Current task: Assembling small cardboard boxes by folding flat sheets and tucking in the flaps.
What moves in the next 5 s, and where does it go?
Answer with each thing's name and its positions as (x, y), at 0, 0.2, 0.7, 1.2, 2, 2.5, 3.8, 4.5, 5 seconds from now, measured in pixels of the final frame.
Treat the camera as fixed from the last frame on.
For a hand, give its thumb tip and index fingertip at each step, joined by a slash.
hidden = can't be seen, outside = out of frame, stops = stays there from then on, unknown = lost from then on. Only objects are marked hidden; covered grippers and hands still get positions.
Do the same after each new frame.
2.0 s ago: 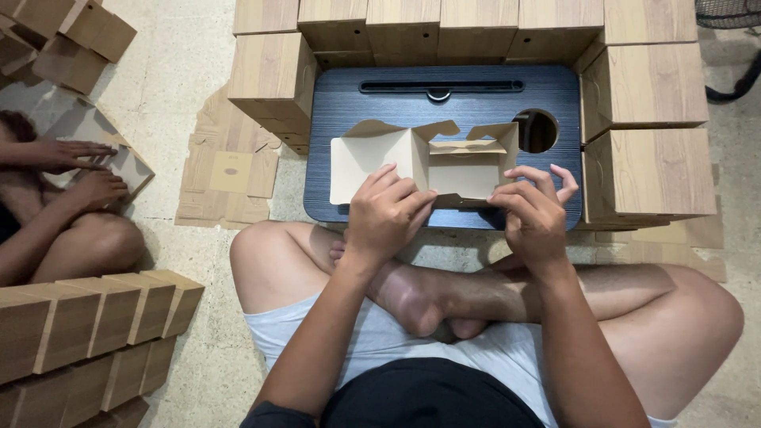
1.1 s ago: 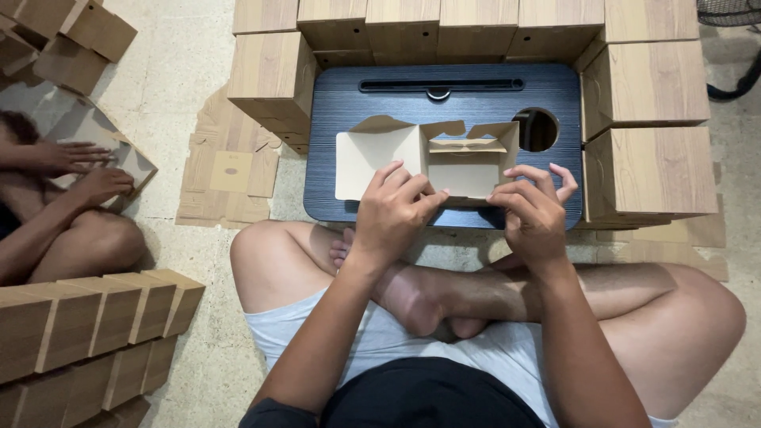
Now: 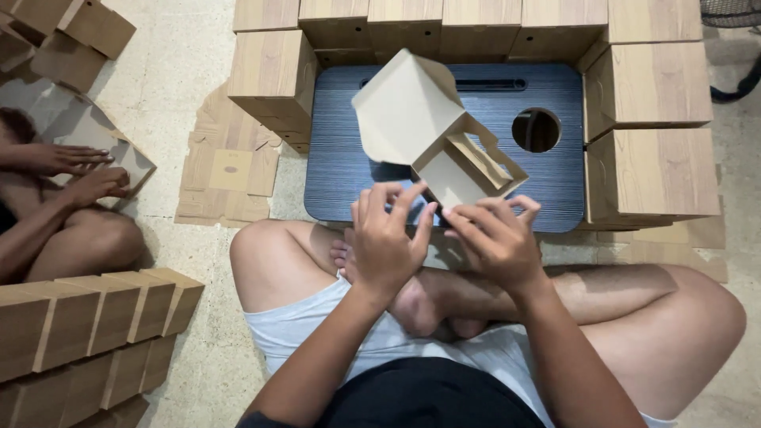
wood-patterned cardboard box: (458, 166) (441, 180) (439, 190) (453, 180) (451, 177) (451, 176) (456, 171) stops
left hand: (431, 202)/(423, 185) (421, 200)/(407, 170) (403, 159)/(428, 148) (435, 174)/(439, 155) (428, 201)/(431, 197) (429, 205)/(433, 200) (437, 209)/(438, 191) (419, 195)/(419, 194) (431, 198)/(433, 197)
right hand: (447, 225)/(446, 217) (435, 248)/(417, 238) (483, 218)/(459, 212) (460, 207)/(457, 207) (482, 202)/(484, 204) (477, 203)/(482, 206) (486, 200)/(468, 211) (492, 190)/(472, 206) (485, 193)/(468, 209)

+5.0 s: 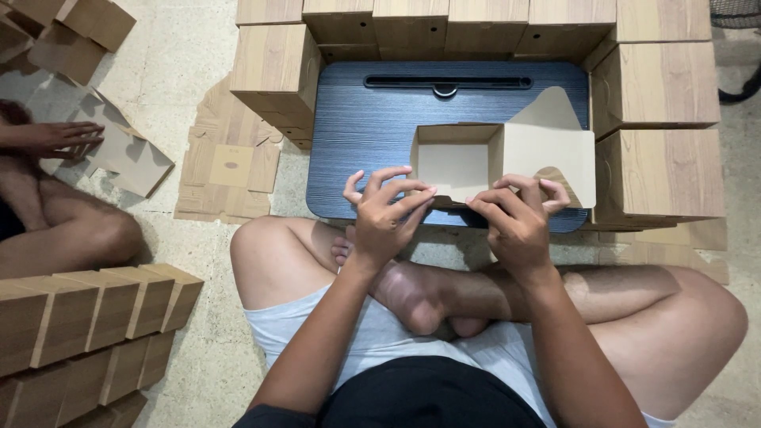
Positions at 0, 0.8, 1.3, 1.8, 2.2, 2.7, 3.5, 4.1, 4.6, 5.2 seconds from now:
wood-patterned cardboard box: (461, 165) (462, 165) (462, 164) (460, 161) (438, 176) (428, 188) (460, 237) (470, 244) (446, 226) (467, 215)
left hand: (434, 197)/(435, 196) (443, 200)/(448, 202) (444, 201)/(450, 194) (461, 220)/(432, 177) (463, 220)/(406, 183) (429, 240)/(389, 144) (447, 292)/(444, 168) (454, 303)/(459, 179) (412, 180)/(428, 171) (437, 214)/(415, 165)
right hand: (488, 192)/(471, 208) (486, 192)/(470, 207) (479, 193)/(464, 203) (478, 189)/(465, 197) (464, 198)/(465, 203) (501, 207)/(519, 185) (508, 254)/(496, 235) (504, 255)/(500, 217) (483, 314)/(482, 194) (471, 254)/(495, 169)

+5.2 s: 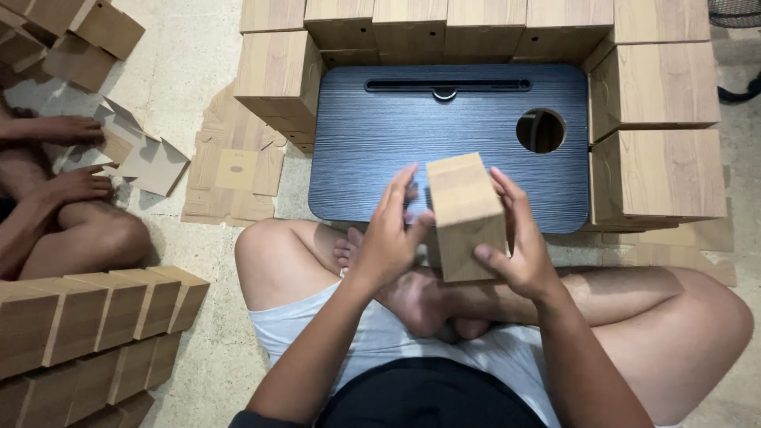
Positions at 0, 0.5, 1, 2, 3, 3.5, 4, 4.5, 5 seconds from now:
wood-patterned cardboard box: (467, 216) (459, 222) (454, 224) (458, 226) (453, 222) (470, 230) (456, 227) stops
left hand: (437, 215)/(416, 167) (465, 282)/(444, 176) (461, 281)/(435, 176) (465, 286)/(435, 176) (459, 281)/(428, 174) (465, 284)/(438, 174) (443, 238)/(426, 168) (436, 243)/(422, 176) (435, 243)/(424, 177)
right hand: (472, 256)/(495, 171) (483, 239)/(505, 171) (498, 257)/(468, 217) (489, 226)/(481, 231) (484, 248)/(476, 230) (518, 245)/(499, 169) (486, 266)/(492, 173) (486, 244)/(484, 177) (493, 244)/(491, 176)

